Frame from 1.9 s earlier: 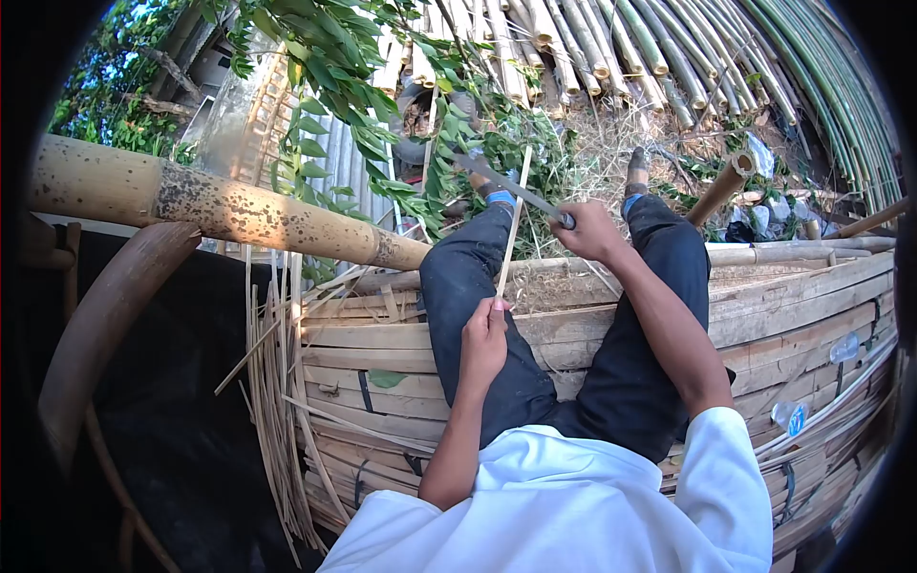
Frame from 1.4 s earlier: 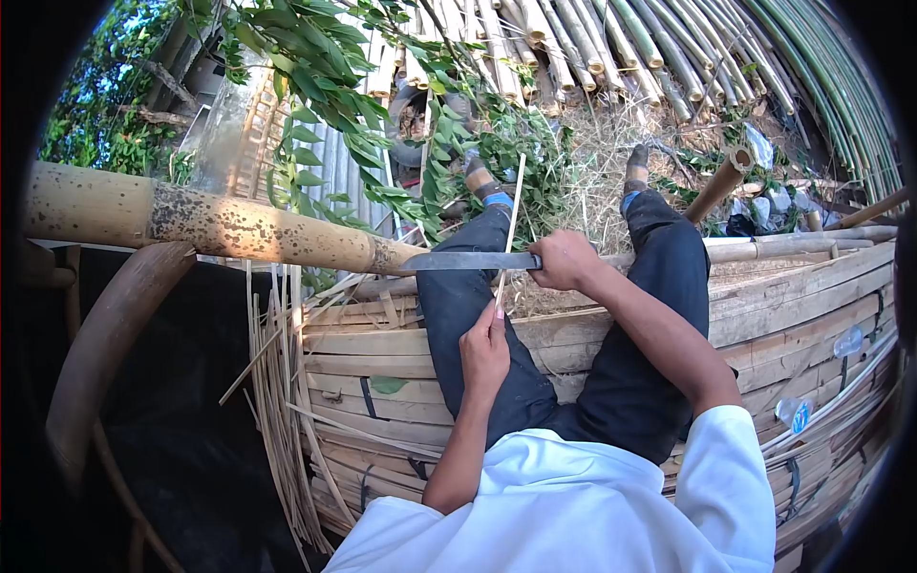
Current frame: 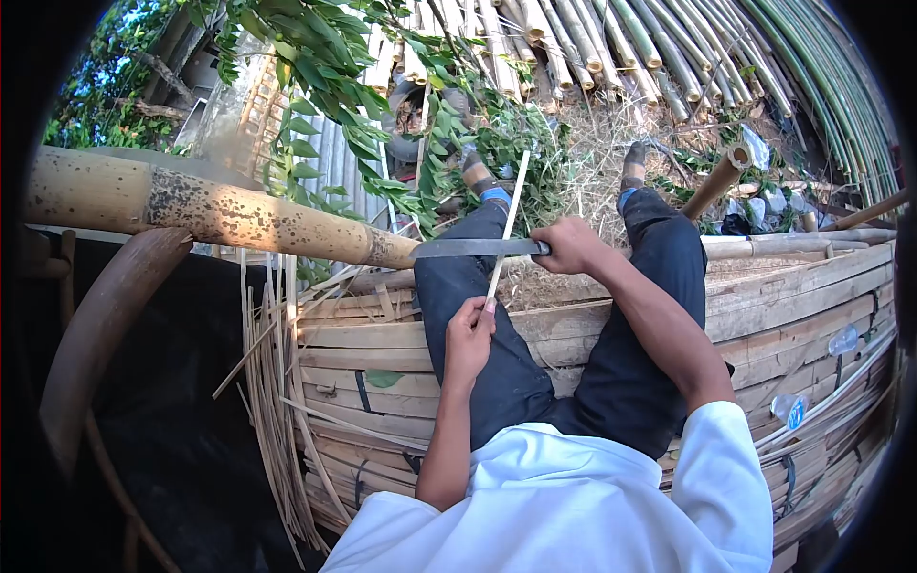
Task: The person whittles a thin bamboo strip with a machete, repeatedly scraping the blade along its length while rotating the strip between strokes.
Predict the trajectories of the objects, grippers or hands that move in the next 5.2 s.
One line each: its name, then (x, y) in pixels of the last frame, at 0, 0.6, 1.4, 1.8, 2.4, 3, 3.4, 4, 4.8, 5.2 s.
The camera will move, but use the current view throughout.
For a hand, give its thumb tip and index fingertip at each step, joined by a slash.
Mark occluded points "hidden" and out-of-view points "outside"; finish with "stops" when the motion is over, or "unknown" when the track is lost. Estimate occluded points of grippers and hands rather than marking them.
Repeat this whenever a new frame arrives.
machete with dark blade and black handle: (502, 246) (513, 206) (543, 159) (539, 166) (537, 179) (515, 210) (520, 197) (527, 187) (518, 200) (511, 215)
thin pale bamboo strip: (499, 261) (499, 267) (506, 268) (508, 265) (512, 258) (508, 250) (513, 248) (516, 240) (513, 242) (509, 237)
left hand: (492, 300)/(496, 299) (492, 305)/(497, 305) (493, 304)/(500, 300) (498, 297)/(508, 295) (501, 296)/(513, 297) (505, 282)/(517, 281) (507, 279)/(517, 279) (509, 273)/(518, 273) stops
right hand: (540, 254)/(541, 244) (545, 228)/(549, 224) (561, 167)/(550, 195) (545, 179)/(543, 206) (549, 178)/(551, 211) (528, 208)/(540, 239) (534, 198)/(541, 229) (535, 193)/(543, 226) (533, 199)/(545, 232) (525, 216)/(538, 247)

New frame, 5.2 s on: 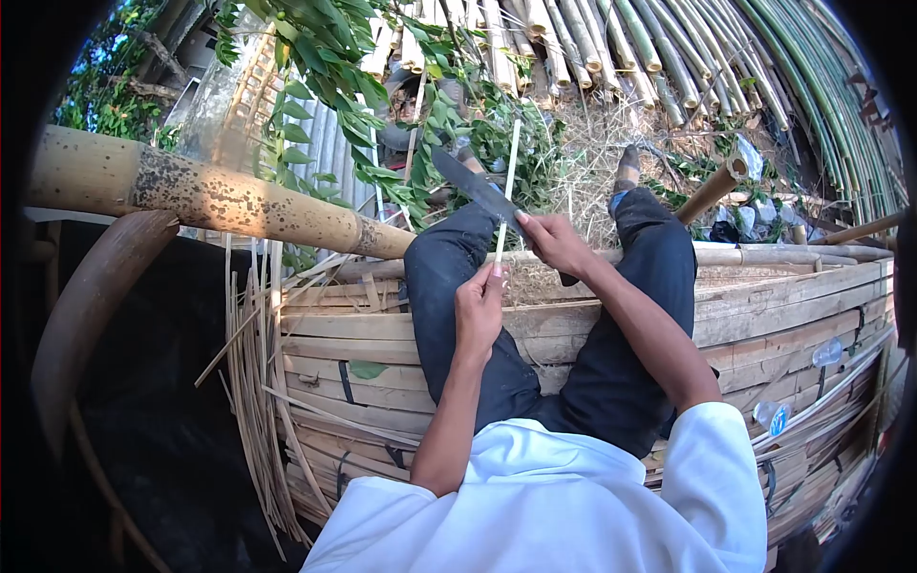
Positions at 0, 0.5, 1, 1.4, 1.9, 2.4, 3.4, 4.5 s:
machete with dark blade and black handle: (506, 211) (511, 197) (497, 216) (513, 187) (557, 169) (511, 202) (537, 193) (512, 202)
thin pale bamboo strip: (503, 232) (508, 227) (502, 229) (503, 235) (535, 230) (504, 230) (496, 237) (499, 230)
left hand: (498, 267)/(509, 269) (503, 262)/(512, 261) (500, 257)/(514, 258) (505, 245)/(512, 237) (512, 293)/(523, 303) (484, 297)/(492, 318) (482, 300)/(480, 312) (479, 294)/(478, 304)
right hand: (520, 212)/(531, 244) (522, 203)/(531, 237) (514, 216)/(528, 253) (531, 191)/(531, 225) (538, 186)/(543, 200) (527, 202)/(530, 229) (545, 184)/(550, 215) (526, 199)/(538, 235)

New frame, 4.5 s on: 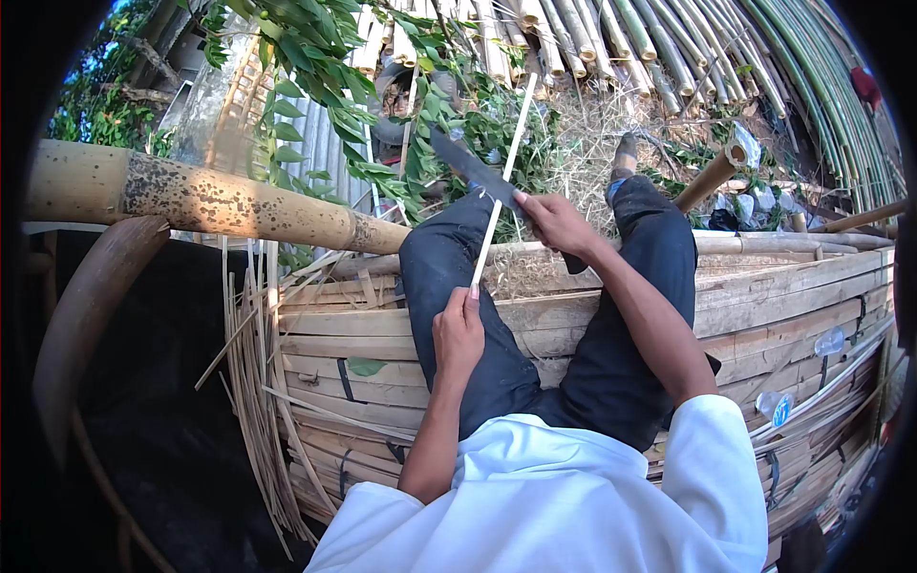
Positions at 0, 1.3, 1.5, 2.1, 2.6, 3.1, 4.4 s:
machete with dark blade and black handle: (506, 193) (552, 164) (556, 173) (561, 158) (542, 173) (534, 177) (561, 149)
thin pale bamboo strip: (493, 222) (504, 222) (500, 230) (513, 225) (509, 217) (508, 215) (511, 196)
left hand: (474, 288)/(474, 298) (481, 296)/(478, 287) (480, 297)/(479, 287) (486, 295)/(485, 282) (482, 292)/(483, 281) (482, 291)/(482, 285) (472, 269)/(470, 257)
right hand: (520, 190)/(533, 226) (561, 161)/(559, 190) (553, 173)/(560, 202) (570, 158)/(560, 191) (545, 167)/(553, 202) (544, 174)/(549, 209) (575, 152)/(558, 183)

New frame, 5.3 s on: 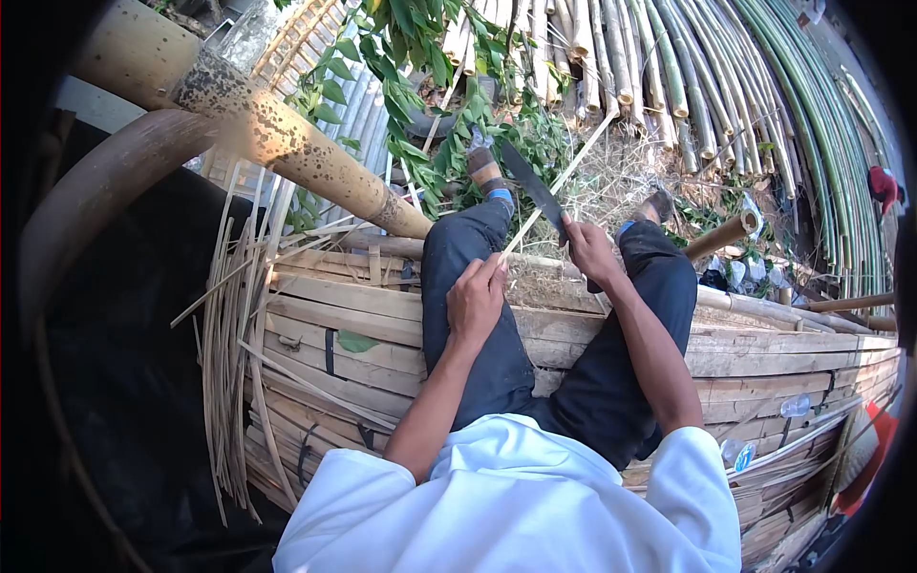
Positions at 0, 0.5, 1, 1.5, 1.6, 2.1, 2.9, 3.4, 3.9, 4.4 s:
machete with dark blade and black handle: (552, 212) (586, 184) (528, 235) (575, 192) (561, 206) (546, 215) (546, 208) (533, 217) (529, 221) (537, 208)
right hand: (564, 211)/(565, 240) (593, 188)/(577, 217) (542, 235)/(549, 250) (577, 195)/(572, 228) (565, 206)/(564, 237) (552, 217)/(556, 248) (552, 214)/(552, 248) (544, 219)/(547, 248) (540, 226)/(543, 255) (548, 213)/(548, 241)

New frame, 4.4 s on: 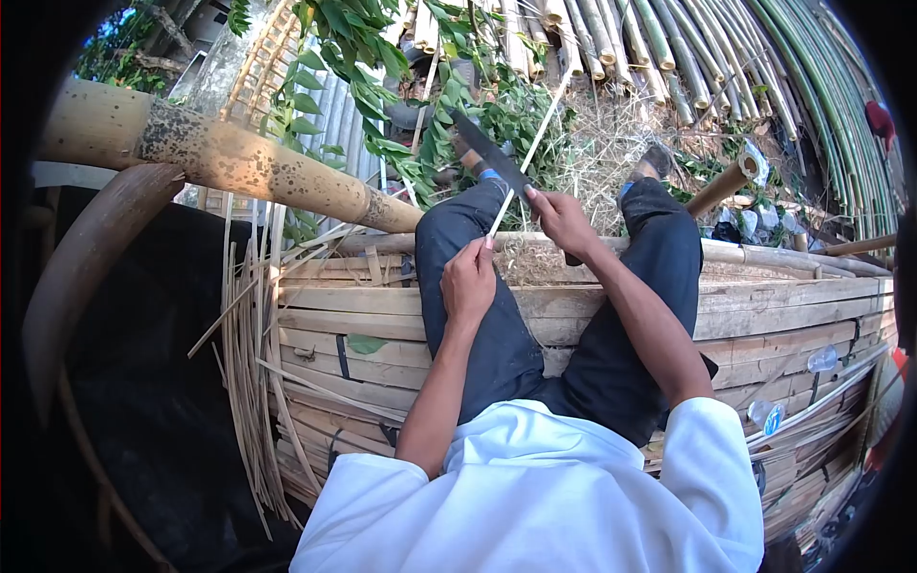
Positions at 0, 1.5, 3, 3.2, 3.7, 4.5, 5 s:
machete with dark blade and black handle: (519, 183) (555, 152) (591, 139) (525, 189) (592, 131) (602, 137) (621, 130)
thin pale bamboo strip: (513, 191) (518, 193) (540, 201) (535, 207) (536, 193) (542, 189) (545, 203)
left hand: (486, 237)/(488, 239) (495, 240)/(491, 250) (505, 248)/(496, 259) (505, 249)/(495, 258) (502, 247)/(496, 256) (510, 248)/(503, 257) (510, 253)/(501, 259)
right hand: (530, 187)/(537, 215) (555, 160)/(552, 194) (595, 142)/(579, 174) (542, 191)/(549, 204) (597, 137)/(587, 170) (605, 137)/(597, 172) (627, 131)/(603, 161)

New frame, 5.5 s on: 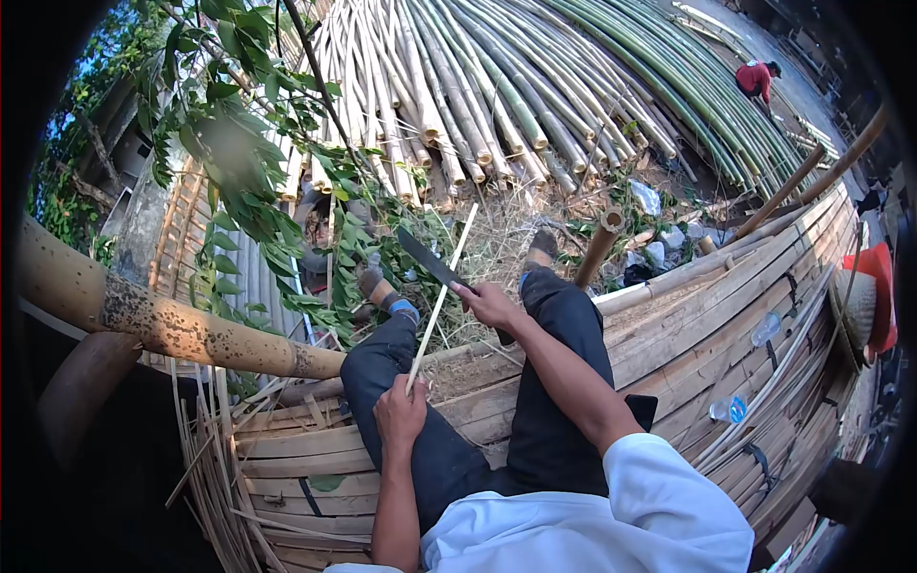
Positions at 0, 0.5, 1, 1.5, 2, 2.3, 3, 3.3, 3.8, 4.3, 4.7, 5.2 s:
machete with dark blade and black handle: (454, 281) (454, 269) (462, 260) (446, 297) (449, 290) (448, 292) (435, 308) (432, 314) (450, 285) (425, 329) (423, 327) (449, 294)
right hand: (456, 277)/(472, 300) (451, 274)/(463, 297) (450, 272)/(460, 296) (452, 320)/(466, 313) (457, 311)/(468, 308) (456, 314)/(463, 309) (450, 324)/(456, 319) (452, 330)/(456, 324) (448, 311)/(451, 308) (444, 343)/(451, 336) (444, 342)/(445, 334) (448, 323)/(453, 319)

